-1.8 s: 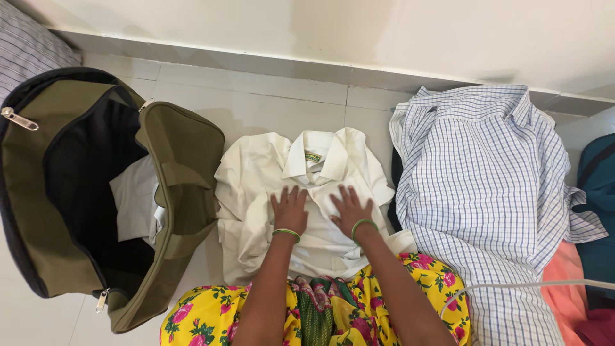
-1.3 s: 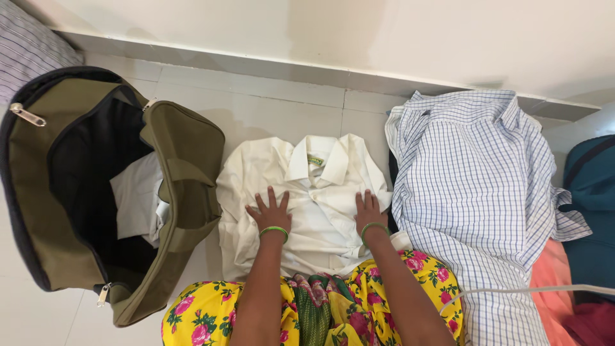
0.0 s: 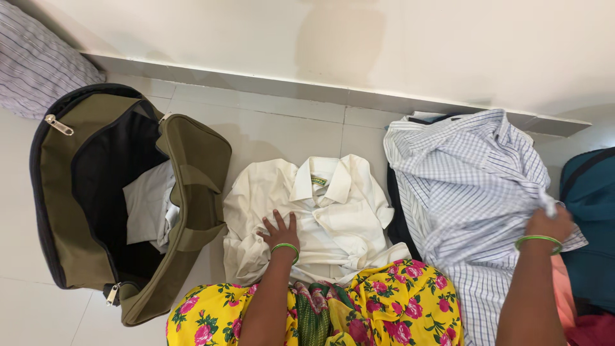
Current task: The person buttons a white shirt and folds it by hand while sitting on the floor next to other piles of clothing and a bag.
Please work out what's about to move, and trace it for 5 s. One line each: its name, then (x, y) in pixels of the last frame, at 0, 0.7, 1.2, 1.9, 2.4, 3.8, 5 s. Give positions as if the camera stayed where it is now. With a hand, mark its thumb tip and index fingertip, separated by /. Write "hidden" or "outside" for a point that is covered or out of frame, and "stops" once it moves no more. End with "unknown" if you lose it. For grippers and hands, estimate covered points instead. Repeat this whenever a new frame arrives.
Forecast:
blue and white checked shirt: (476, 192) (481, 194) (495, 191) (490, 198) (545, 246) hidden hidden
right hand: (542, 206)/(547, 198) (434, 208)/(438, 181) (516, 194)/(533, 185) (471, 218)/(512, 189) (537, 220)/(565, 210) (369, 212)/(374, 204) (381, 218)/(381, 208)

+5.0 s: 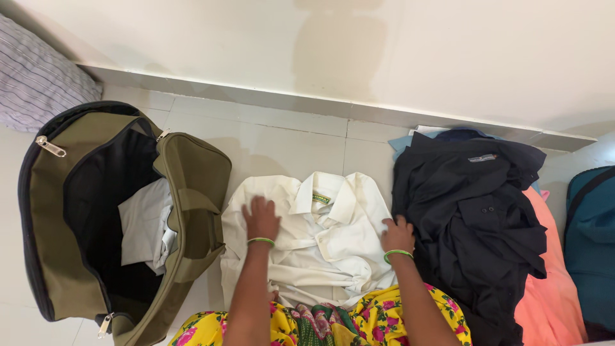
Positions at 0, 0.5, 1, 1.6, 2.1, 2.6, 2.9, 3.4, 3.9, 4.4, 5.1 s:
white collared shirt: (312, 238) (317, 235) (326, 210) (326, 207) (322, 218) (319, 226) stops
left hand: (279, 218)/(270, 202) (236, 203)/(237, 196) (243, 161)/(240, 152) (293, 232)/(298, 206) (294, 256)/(294, 233) (307, 285)/(304, 269) (330, 261)/(323, 247) (327, 248)/(321, 240) (323, 247)/(319, 245) (322, 247)/(319, 244) (327, 243)/(323, 245)
right hand: (386, 233)/(385, 222) (428, 208)/(422, 197) (435, 192)/(448, 170) (350, 245)/(349, 218) (352, 274)/(349, 247) (348, 287)/(349, 283) (330, 278)/(331, 272) (320, 286)/(321, 282) (318, 281)/(320, 279) (332, 247)/(333, 243) (330, 244)/(334, 245)

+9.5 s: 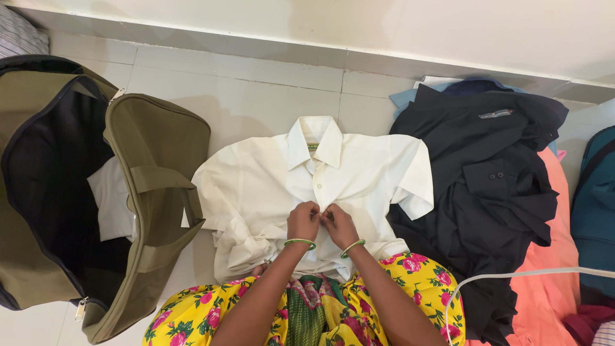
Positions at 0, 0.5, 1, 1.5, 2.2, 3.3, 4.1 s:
white collared shirt: (314, 195) (314, 195) (315, 196) (315, 188) (314, 196) (300, 212) (302, 216)
left hand: (319, 214)/(317, 211) (319, 214)/(316, 211) (321, 216)/(318, 210) (314, 210)/(316, 195) (283, 215)/(291, 194) (301, 222)/(295, 219) (314, 232)/(311, 228)
right hand: (322, 217)/(327, 216) (324, 215)/(328, 213) (325, 215)/(330, 213) (322, 208)/(321, 191) (351, 214)/(342, 198) (321, 273)/(312, 260) (320, 240)/(323, 236)

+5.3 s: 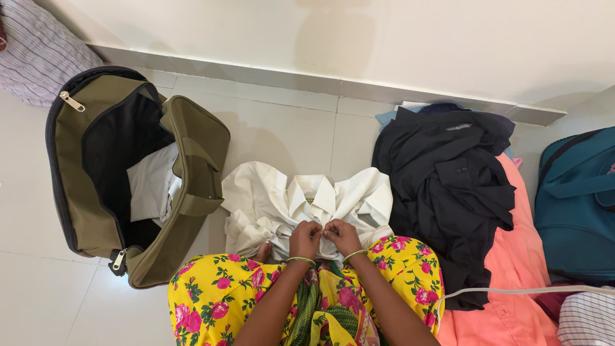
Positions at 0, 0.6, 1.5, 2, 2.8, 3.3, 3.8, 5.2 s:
left hand: (321, 233)/(319, 229) (321, 230)/(319, 226) (321, 227)/(316, 223) (285, 203)/(283, 196) (299, 185)/(303, 175) (276, 192)/(279, 183) (267, 170)/(269, 164) (337, 159)/(312, 121)
right hand: (325, 233)/(326, 231) (323, 232)/(328, 228) (326, 235)/(327, 229) (364, 205)/(361, 201) (373, 160)/(380, 159) (357, 202)/(355, 180) (349, 170)/(354, 160) (333, 145)/(340, 134)

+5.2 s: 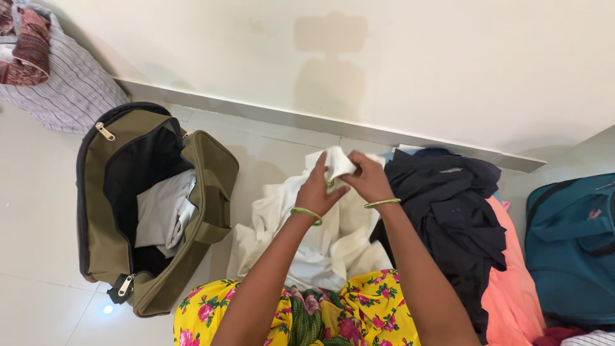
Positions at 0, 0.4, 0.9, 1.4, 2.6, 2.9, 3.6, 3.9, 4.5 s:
white collared shirt: (322, 231) (354, 220) (385, 198) (474, 187) (574, 343) (551, 327) (454, 234) stops
left hand: (344, 188)/(324, 155) (357, 139)/(360, 119) (469, 212)/(492, 167) (453, 294)/(476, 278) (272, 228)/(276, 220) (273, 229)/(277, 221) (279, 246)/(283, 238) (281, 247)/(284, 239) (194, 224)/(178, 211)
right hand: (341, 176)/(348, 167) (354, 195)/(400, 150) (366, 210)/(409, 189) (493, 181)/(507, 167) (519, 221)/(547, 208) (523, 209)/(558, 186) (418, 249)/(428, 228) (422, 249)/(431, 228) (398, 238)/(408, 214)

